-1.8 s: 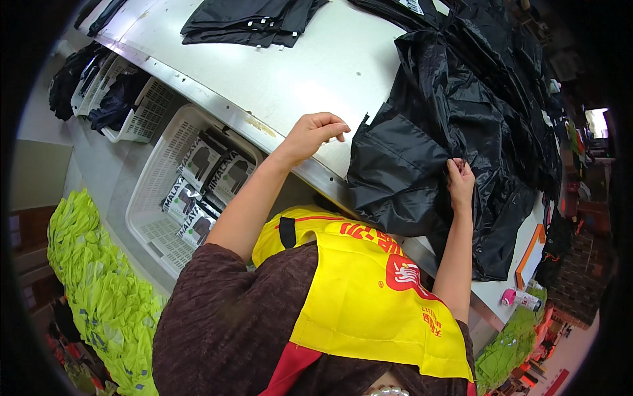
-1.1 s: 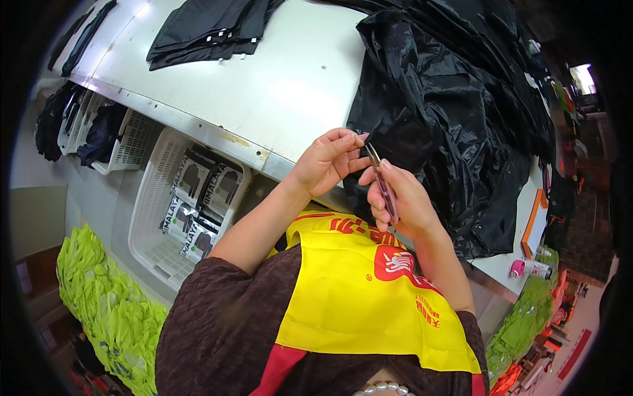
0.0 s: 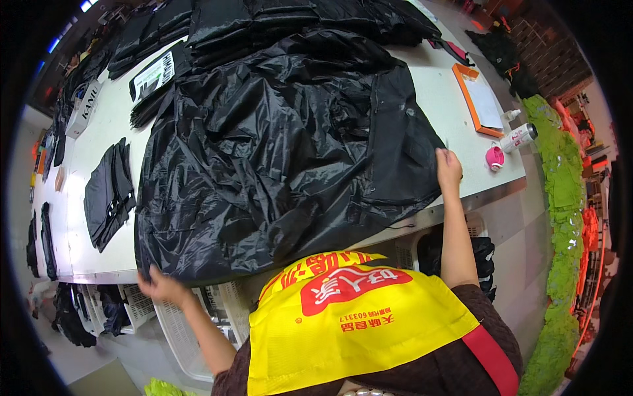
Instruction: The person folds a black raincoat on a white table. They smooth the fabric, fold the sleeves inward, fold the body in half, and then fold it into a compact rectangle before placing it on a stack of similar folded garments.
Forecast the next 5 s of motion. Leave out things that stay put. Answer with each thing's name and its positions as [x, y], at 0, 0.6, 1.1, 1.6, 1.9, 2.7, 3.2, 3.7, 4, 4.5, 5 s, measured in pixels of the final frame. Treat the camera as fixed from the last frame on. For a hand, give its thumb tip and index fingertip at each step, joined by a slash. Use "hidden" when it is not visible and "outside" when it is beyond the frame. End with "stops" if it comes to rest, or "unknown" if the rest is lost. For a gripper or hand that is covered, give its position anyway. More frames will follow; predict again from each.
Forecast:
black raincoat: [282, 158] [320, 157] [325, 158] [318, 147] [305, 147] [332, 144] [339, 149] stops
pink thread snips: [446, 148] [439, 129] [440, 134] [451, 152] [476, 162] [427, 140] [452, 149] [441, 157] [438, 170] [444, 148] [443, 147]
left hand: [150, 268]/[139, 271] [388, 167]/[389, 179] [396, 195]/[396, 205] [390, 194]/[385, 197] [330, 119]/[317, 118] [342, 191]/[335, 197] [382, 179]/[385, 171] [375, 180]/[381, 177] [379, 178]/[388, 183] [386, 173]/[392, 184] [384, 175]/[386, 169]
right hand: [438, 150]/[438, 152] [415, 133]/[417, 139] [414, 138]/[419, 145] [434, 154]/[435, 159] [464, 162]/[468, 164] [399, 156]/[390, 152] [418, 155]/[419, 154] [410, 168]/[410, 163] [398, 186]/[397, 166] [414, 158]/[405, 164] [407, 158]/[404, 161]

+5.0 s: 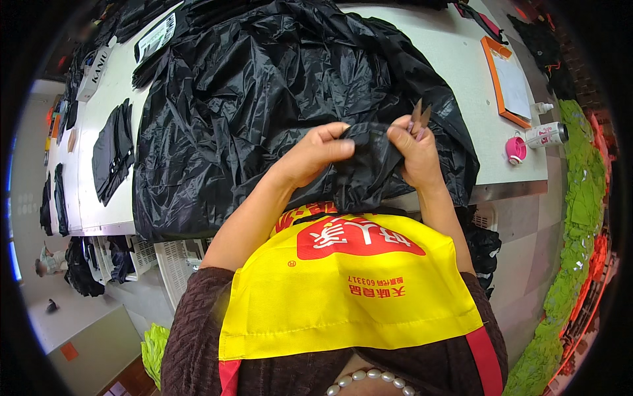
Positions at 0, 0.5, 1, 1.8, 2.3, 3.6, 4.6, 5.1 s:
black raincoat: [302, 117] [294, 107] [311, 102] [281, 128] [236, 150] [177, 352] [287, 102] [254, 104]
pink thread snips: [417, 121] hidden hidden [489, 110] [493, 114] stops
left hand: [351, 147]/[362, 139] [346, 120]/[342, 108] [313, 143]/[314, 139] [235, 262]/[242, 261] [242, 163]/[234, 154] [107, 341]/[100, 332] [237, 166]/[218, 150] [180, 171]/[177, 163]
right hand: [390, 128]/[386, 132] [361, 119]/[374, 107] [400, 124]/[401, 118] [478, 118]/[489, 113] [336, 187]/[342, 164] [460, 202]/[415, 206] [420, 130]/[447, 125] [546, 84]/[528, 76]

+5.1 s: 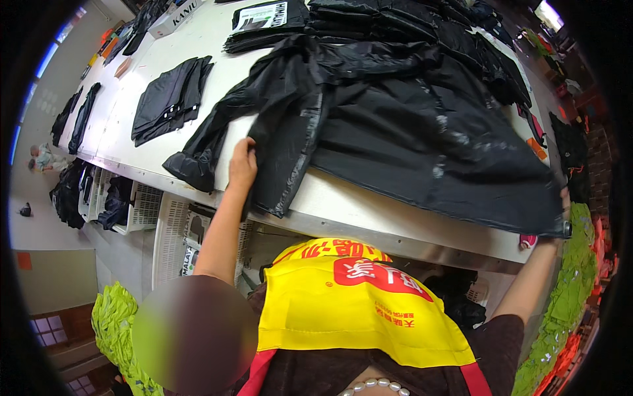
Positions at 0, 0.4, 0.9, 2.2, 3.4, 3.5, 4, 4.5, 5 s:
black raincoat: [366, 129] [330, 126] [356, 142] [368, 149] [374, 147] stops
left hand: [251, 150]/[251, 142] [184, 34]/[192, 24] [304, 164]/[309, 159] [374, 177]/[376, 184] [393, 173]/[394, 184] [392, 172]/[394, 183] [405, 180]/[402, 180] [406, 184]/[403, 188] [403, 164]/[401, 156]
right hand: [566, 191]/[555, 182] [438, 161]/[444, 175] [414, 191]/[427, 178] [405, 193]/[411, 182] [392, 200]/[396, 187] [393, 201]/[397, 187] [399, 200]/[402, 197] [402, 194]/[404, 194] [387, 206]/[391, 201]

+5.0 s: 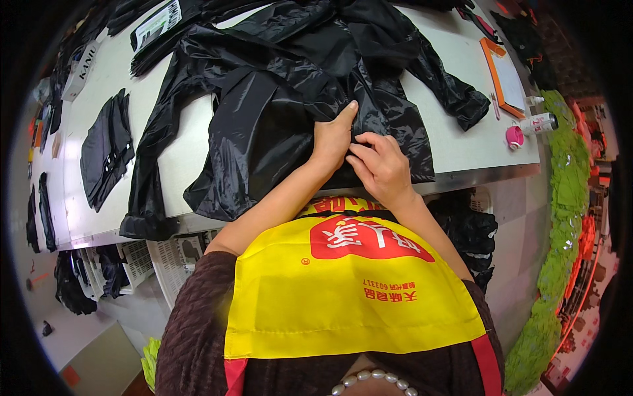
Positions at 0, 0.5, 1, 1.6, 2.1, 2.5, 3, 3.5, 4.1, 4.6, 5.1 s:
black raincoat: [316, 99] [318, 96] [318, 103] [320, 107] [321, 106] [321, 105] [318, 105] [327, 96] [312, 97] [273, 85] [295, 117]
left hand: [357, 105]/[351, 97] [362, 107]/[357, 105] [350, 121]/[356, 123] [359, 137]/[361, 134] [357, 135]/[360, 133] [359, 138]/[356, 130] [361, 153]/[358, 141] [352, 159]/[342, 142] [347, 178]/[338, 160] [193, 158]/[186, 157] [186, 154]/[186, 148]
right hand: [356, 157]/[358, 150] [371, 144]/[369, 142] [364, 145]/[361, 150] [374, 151]/[367, 152] [372, 150]/[369, 150] [370, 148]/[366, 152] [377, 148]/[366, 155] [369, 170]/[370, 162] [356, 118]/[362, 115] [469, 166]/[471, 158] [372, 106]/[366, 83]

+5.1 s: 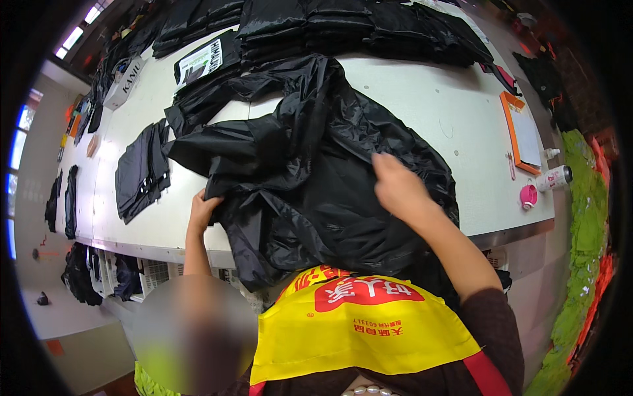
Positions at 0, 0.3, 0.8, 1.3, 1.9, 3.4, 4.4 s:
black raincoat: [321, 178] [315, 174] [349, 173] [343, 175] [334, 161] [321, 166] [348, 166]
left hand: [219, 198]/[220, 192] [198, 209]/[199, 203] [198, 194]/[197, 195] [200, 186]/[202, 188] [215, 186]/[213, 194] [234, 208]/[237, 198] [208, 173]/[186, 176]
right hand: [390, 179]/[385, 157] [368, 148]/[364, 132] [489, 129]/[487, 119] [396, 129]/[404, 114] [403, 184]/[397, 155] [255, 193]/[263, 190] [457, 141]/[457, 133]

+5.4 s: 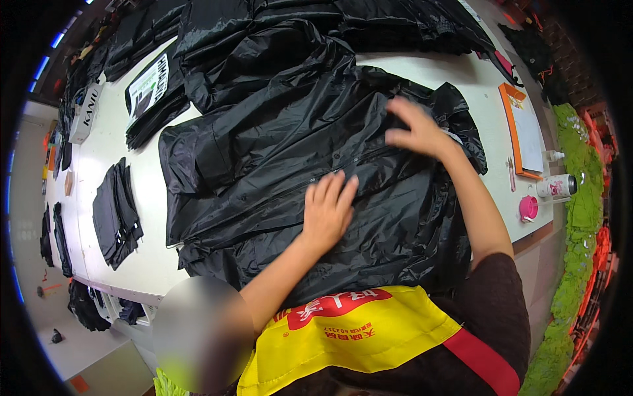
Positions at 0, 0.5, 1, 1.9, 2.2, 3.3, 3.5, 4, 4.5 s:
black raincoat: [316, 178] [324, 174] [320, 176] [287, 190] [282, 198] [257, 207] [258, 205] [267, 206] [298, 209]
left hand: [348, 211]/[356, 189] [334, 157]/[329, 153] [337, 160]/[333, 154] [322, 171]/[312, 164] [218, 218]/[214, 214] [182, 224]/[181, 226] [186, 224]/[183, 226] [186, 228]/[179, 232] [182, 231]/[178, 228]
right hand: [391, 142]/[390, 108] [431, 125]/[433, 124] [426, 128]/[429, 122] [350, 125]/[352, 115] [252, 201]/[247, 188] [263, 193]/[267, 186] [265, 192]/[270, 187] [266, 194]/[274, 184] [444, 216]/[455, 208]

